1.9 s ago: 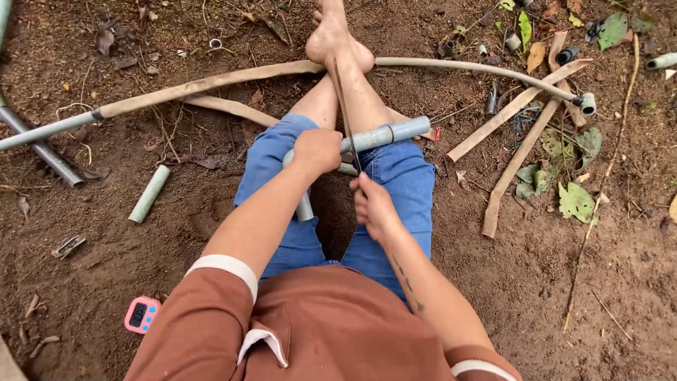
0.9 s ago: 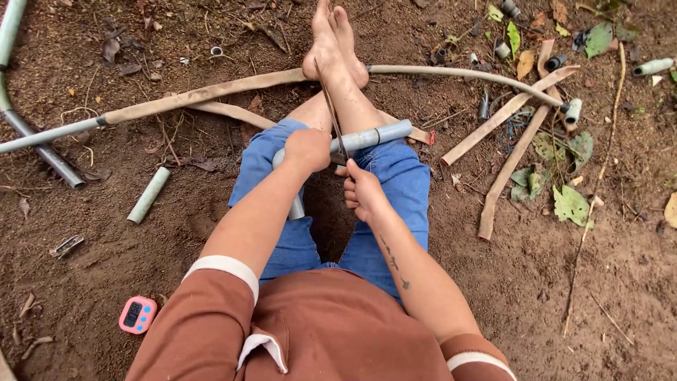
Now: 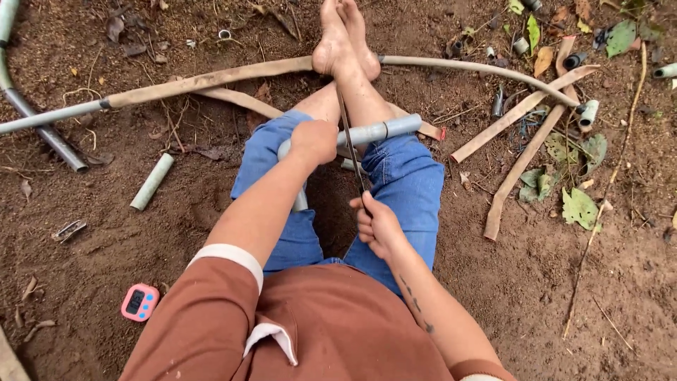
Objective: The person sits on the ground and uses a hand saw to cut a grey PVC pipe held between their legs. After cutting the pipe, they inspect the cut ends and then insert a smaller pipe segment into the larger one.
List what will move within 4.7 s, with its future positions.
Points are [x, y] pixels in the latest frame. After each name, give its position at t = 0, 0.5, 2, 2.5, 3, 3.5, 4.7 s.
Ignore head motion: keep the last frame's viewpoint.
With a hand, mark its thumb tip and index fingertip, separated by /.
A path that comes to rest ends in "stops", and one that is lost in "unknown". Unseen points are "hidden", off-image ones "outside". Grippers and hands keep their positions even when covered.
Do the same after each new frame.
grey PVC pipe with elbow: [344, 138] [340, 138] [342, 140] [343, 139] [337, 131] [339, 122] [343, 130]
hand saw blade with black handle: [350, 148] [354, 167] [342, 116] [346, 130] [346, 147] [352, 162] [349, 141]
left hand: [325, 141]/[323, 146] [324, 144]/[320, 143] [324, 147]/[321, 144] [328, 149]/[323, 145] [321, 139]/[317, 139] [317, 129]/[316, 129] [323, 137]/[323, 138]
right hand: [366, 192]/[353, 204] [374, 217]/[361, 230] [358, 161]/[345, 176] [365, 179]/[352, 192] [362, 197]/[350, 211] [368, 205]/[354, 218] [364, 190]/[351, 202]

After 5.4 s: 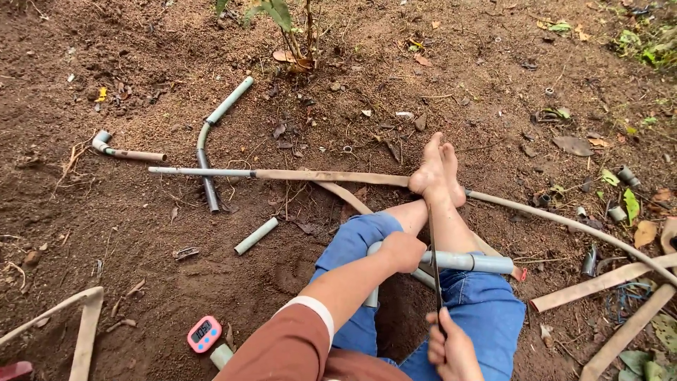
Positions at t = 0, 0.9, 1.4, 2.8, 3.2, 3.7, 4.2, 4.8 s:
hand saw blade with black handle: [435, 269] [434, 275] [433, 246] [435, 250] [432, 273] [435, 277] [435, 283] [438, 261]
right hand: [446, 310]/[431, 319] [446, 322]/[428, 332] [438, 286]/[422, 298] [447, 294]/[433, 308] [445, 320]/[428, 333] [445, 320]/[429, 333] [439, 331]/[424, 345] [450, 308]/[434, 320]

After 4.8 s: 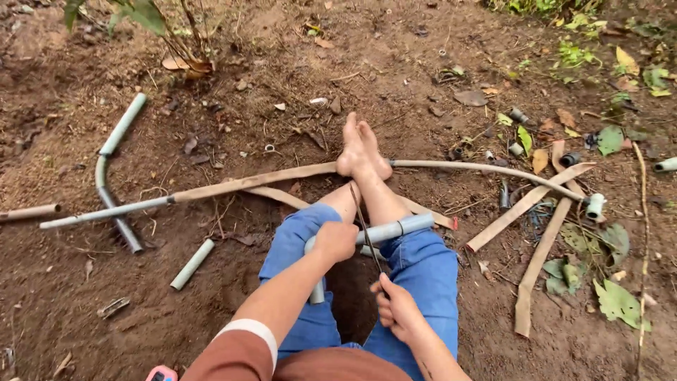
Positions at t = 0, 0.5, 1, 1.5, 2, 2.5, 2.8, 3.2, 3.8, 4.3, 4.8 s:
hand saw blade with black handle: [367, 237] [369, 236] [369, 257] [365, 248] [369, 262] [364, 251] [359, 230] [361, 246] [362, 250] stops
right hand: [387, 277]/[377, 292] [388, 276]/[377, 294] [385, 292]/[376, 309] [381, 298]/[372, 316] [390, 312]/[378, 330] [383, 296]/[371, 315] [375, 265]/[365, 284] [382, 289]/[369, 308] [380, 292]/[369, 309] [383, 297]/[373, 313] [384, 289]/[373, 307]

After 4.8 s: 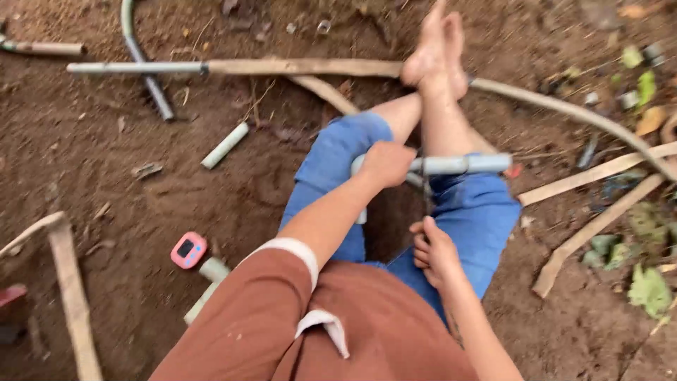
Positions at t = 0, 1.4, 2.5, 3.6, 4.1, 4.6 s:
grey PVC pipe with elbow: [419, 166] [416, 174] [414, 174] [413, 167] [419, 184] [424, 199]
hand saw blade with black handle: [425, 175] [422, 139] [421, 143] [419, 164] [430, 192] [495, 174]
left hand: [399, 159]/[399, 166] [396, 171]/[397, 175] [397, 174]/[397, 168] [397, 176]/[394, 168] [402, 190]/[402, 178] [421, 225]/[412, 216]
right hand: [431, 217]/[414, 230] [427, 191]/[408, 205] [428, 186]/[411, 200] [425, 219]/[409, 231] [443, 241]/[427, 245] [490, 303]/[480, 277]

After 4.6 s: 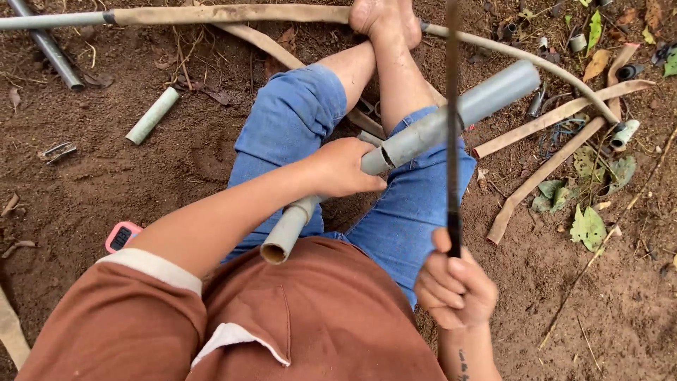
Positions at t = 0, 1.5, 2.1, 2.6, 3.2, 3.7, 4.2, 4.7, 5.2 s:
grey PVC pipe with elbow: [381, 159] [393, 125] [406, 119] [398, 126] [393, 127] [388, 126] [388, 128] [390, 127] [391, 120]
hand saw blade with black handle: [453, 127] [404, 116] [416, 117] [410, 129] [407, 131] [403, 101] [402, 92] [402, 103] [403, 113]
left hand: [379, 187]/[370, 178] [366, 127]/[369, 116] [378, 112]/[385, 111] [368, 119]/[374, 122] [365, 121]/[368, 127] [363, 119]/[364, 125] [364, 121]/[365, 127] [368, 115]/[367, 127] [367, 114]/[364, 118]
right hand: [451, 263]/[440, 239] [408, 211]/[406, 199] [405, 216]/[423, 180] [407, 213]/[416, 186] [398, 210]/[395, 210] [401, 181]/[397, 179] [402, 171]/[399, 172] [400, 182]/[401, 181] [396, 188]/[405, 188]

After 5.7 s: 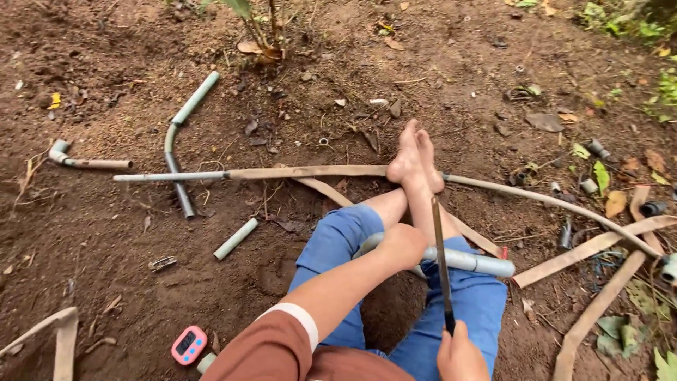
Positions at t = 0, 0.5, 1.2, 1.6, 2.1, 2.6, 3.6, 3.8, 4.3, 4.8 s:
grey PVC pipe with elbow: [432, 253] [423, 251] [421, 262] [417, 253] [411, 243] [414, 247] [411, 244] [412, 245] [408, 240] [405, 238]
hand saw blade with black handle: [442, 265] [436, 265] [430, 254] [426, 263] [420, 253] [423, 246] [420, 241] stops
left hand: [410, 247]/[408, 251] [402, 249]/[398, 249] [401, 259]/[401, 260] [398, 256]/[397, 255] [396, 251]/[392, 243] [395, 251]/[396, 247] [393, 248]/[394, 244] [392, 248]/[393, 246] [388, 247]/[387, 241] [387, 245]/[385, 240]
right hand: [445, 337]/[450, 334] [436, 337]/[441, 333] [438, 328]/[444, 323] [432, 342]/[437, 338] [430, 333]/[431, 330] [431, 324]/[435, 319] [427, 315]/[431, 309] [431, 316]/[434, 310] [431, 318]/[434, 314] [427, 319]/[432, 312]

